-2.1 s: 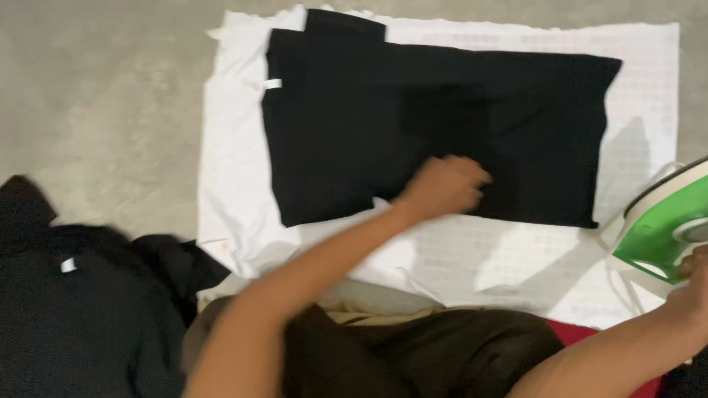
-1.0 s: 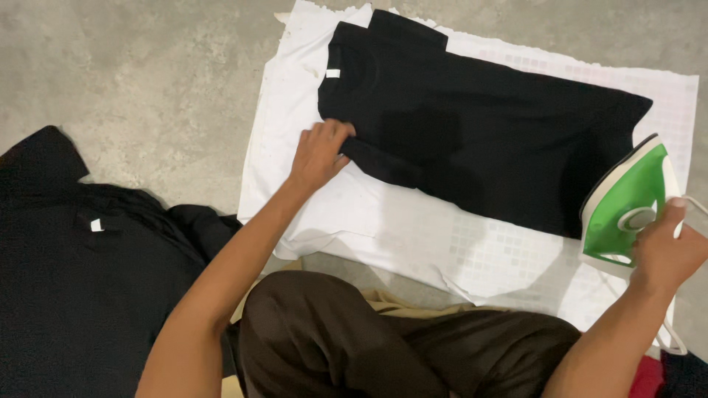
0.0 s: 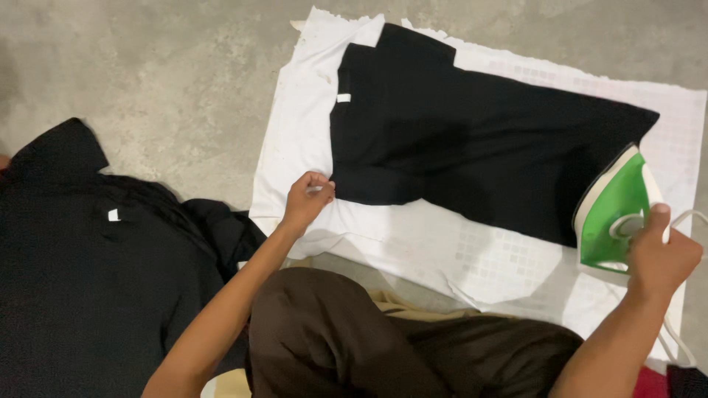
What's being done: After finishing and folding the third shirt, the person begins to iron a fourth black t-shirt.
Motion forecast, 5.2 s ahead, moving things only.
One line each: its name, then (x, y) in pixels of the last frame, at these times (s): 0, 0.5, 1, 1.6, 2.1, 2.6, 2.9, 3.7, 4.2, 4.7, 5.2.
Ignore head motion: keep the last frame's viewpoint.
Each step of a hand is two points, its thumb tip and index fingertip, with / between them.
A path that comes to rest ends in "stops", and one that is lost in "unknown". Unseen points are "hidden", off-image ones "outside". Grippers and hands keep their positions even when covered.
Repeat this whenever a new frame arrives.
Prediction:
green and white iron: (619, 216) (617, 221) (629, 221) (611, 219) (579, 211) (587, 210) (585, 208) (424, 191) (380, 152) (382, 156) (376, 165)
left hand: (330, 181)/(327, 185) (358, 73)/(335, 50) unknown
right hand: (665, 207)/(641, 252) (662, 214)/(632, 256) (673, 217)/(646, 245) (652, 205)/(643, 255) (613, 200)/(616, 249) (623, 202)/(627, 249) (620, 201)/(622, 248) (428, 185)/(450, 196) (369, 127)/(398, 141) (375, 131)/(403, 145) (360, 147)/(398, 155)

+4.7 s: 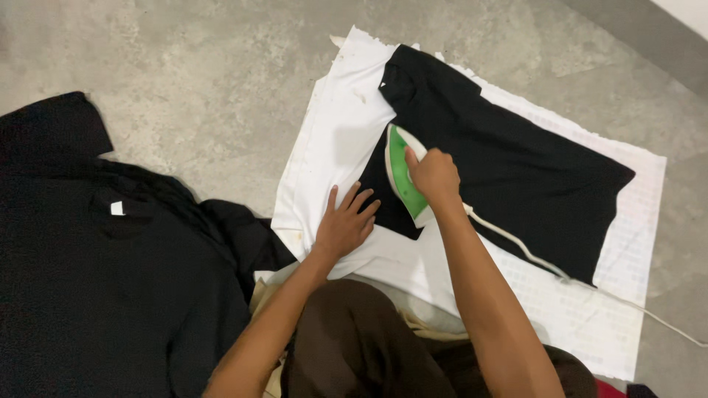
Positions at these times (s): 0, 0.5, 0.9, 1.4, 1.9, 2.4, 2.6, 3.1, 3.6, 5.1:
green and white iron: (409, 175) (406, 183) (398, 208) (394, 217) (405, 221) (406, 217) (401, 182) (404, 187) (415, 192) (603, 267)
left hand: (374, 219)/(379, 202) (364, 226)/(369, 200) (362, 237)/(338, 178) (357, 250)/(335, 178) (355, 246)/(358, 221) (354, 242)/(359, 221) (354, 243)/(358, 222) (355, 243)/(358, 222) (354, 243)/(357, 222) (336, 264)/(339, 265)
right hand: (408, 151)/(429, 167) (397, 165)/(425, 176) (383, 199)/(412, 202) (381, 220)/(409, 214) (392, 212)/(421, 219) (397, 203)/(423, 212) (391, 162)/(421, 174) (396, 164)/(421, 178) (406, 174)/(430, 188) (624, 263)/(609, 292)

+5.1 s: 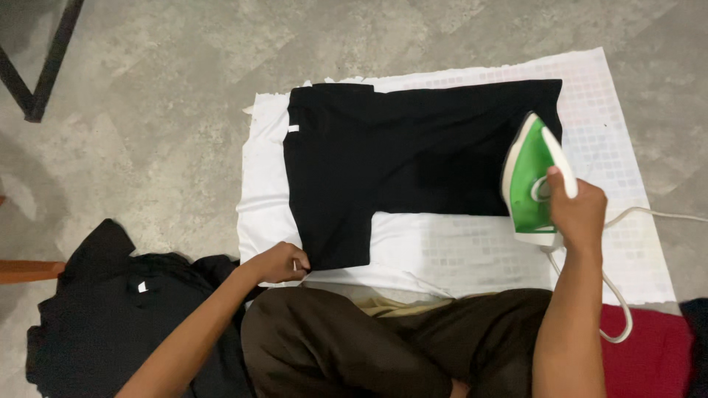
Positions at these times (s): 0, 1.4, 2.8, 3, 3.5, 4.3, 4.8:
green and white iron: (537, 182) (462, 196) (337, 169) (396, 164) (364, 181) (397, 192) (523, 192)
black t-shirt: (415, 155) (399, 148) stops
left hand: (303, 274)/(308, 274) (318, 211)/(312, 186) (322, 222)/(314, 193) (321, 222)/(313, 193) (322, 222)/(302, 186) stops
right hand: (553, 170)/(555, 205) (450, 189)/(477, 196) (318, 169)/(343, 160) (382, 166)/(409, 160) (341, 182)/(370, 181) (376, 199)/(408, 199) (509, 195)/(543, 198)

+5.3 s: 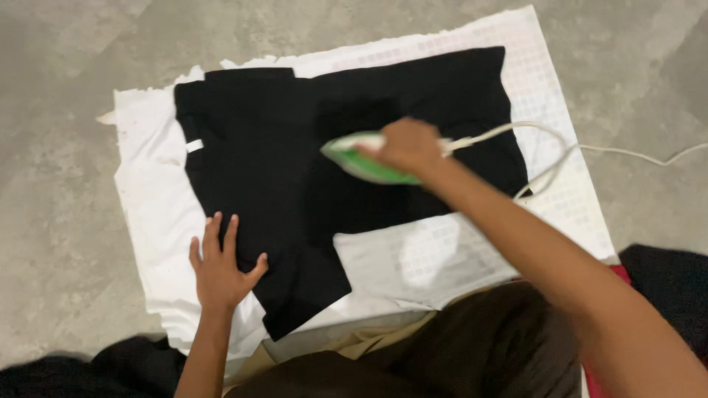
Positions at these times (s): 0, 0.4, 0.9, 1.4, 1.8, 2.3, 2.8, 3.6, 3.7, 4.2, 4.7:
green and white iron: (376, 158) (384, 167) (451, 141) (353, 181) (265, 191) (389, 162) (343, 199) (374, 195) (341, 188) (430, 128) (399, 139)
left hand: (267, 255)/(236, 218) (268, 255)/(241, 217) (266, 258)/(240, 219) (265, 259)/(232, 219) (267, 256)/(220, 223) (267, 259)/(230, 230) (266, 258)/(228, 229) (266, 258)/(230, 230) (265, 259)/(229, 229) (263, 257)/(229, 229) (260, 260)/(225, 233)
right hand: (361, 149)/(396, 152) (367, 169)/(402, 164) (430, 122)/(464, 136) (329, 190)/(361, 176) (233, 199)/(268, 179) (372, 163)/(405, 153) (323, 212)/(354, 195) (359, 213)/(389, 193) (325, 203)/(355, 185) (412, 125)/(448, 123) (379, 138)/(410, 133)

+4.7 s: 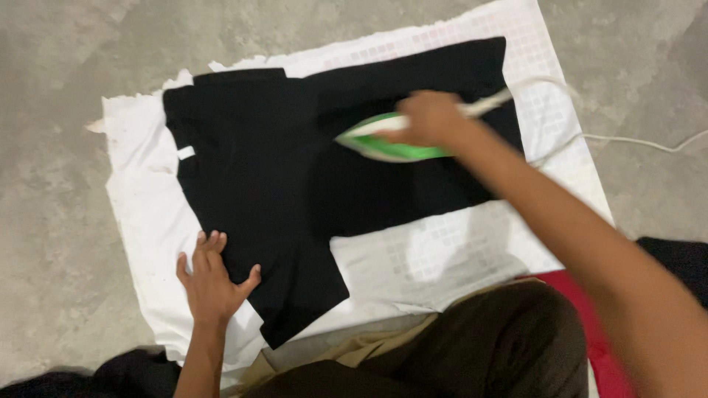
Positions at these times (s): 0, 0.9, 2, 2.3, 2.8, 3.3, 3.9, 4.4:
green and white iron: (396, 136) (527, 115) (565, 114) (562, 113) (562, 111) (581, 100) (593, 103) (599, 101)
black t-shirt: (341, 153) (341, 153) (357, 159) (355, 162) (351, 150) (354, 130) (354, 130) (337, 145)
left hand: (259, 266)/(222, 240) (445, 235)/(455, 199) (227, 96)/(228, 83) (229, 97)/(221, 82) outside (411, 22)/outside (467, 95)/(468, 90) (456, 84)/(454, 81)
right hand: (376, 136)/(407, 130) (553, 89)/(558, 138) (600, 85)/(608, 119) (597, 85)/(601, 105) (596, 90)/(580, 134) (618, 83)/(600, 142) (632, 89)/(619, 147) (636, 84)/(623, 144)

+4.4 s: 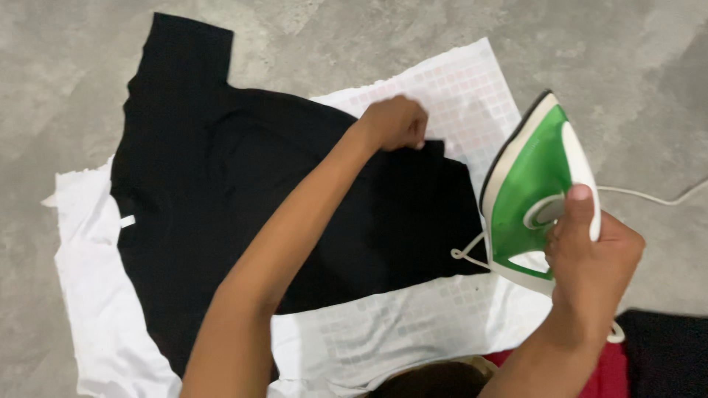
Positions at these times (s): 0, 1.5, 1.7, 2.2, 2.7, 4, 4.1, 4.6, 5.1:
green and white iron: (539, 197) (562, 209) (356, 236) (232, 238) (276, 225) (360, 221) (390, 217) (236, 249) (412, 215)
black t-shirt: (288, 208) (312, 190) stops
left hand: (419, 141)/(415, 139) (290, 233)/(294, 208) (180, 239)/(173, 209) (175, 241)/(169, 207) (182, 239)/(171, 206) (176, 240)/(170, 208) (172, 240)/(165, 209) (175, 243)/(176, 211) (175, 246)/(179, 213)
right hand: (579, 183)/(565, 250) (504, 209)/(516, 209) (353, 236)/(378, 222) (200, 228)/(248, 220) (250, 214)/(292, 204) (345, 232)/(382, 219) (373, 226)/(409, 211) (208, 268)/(254, 246) (398, 221)/(435, 211)

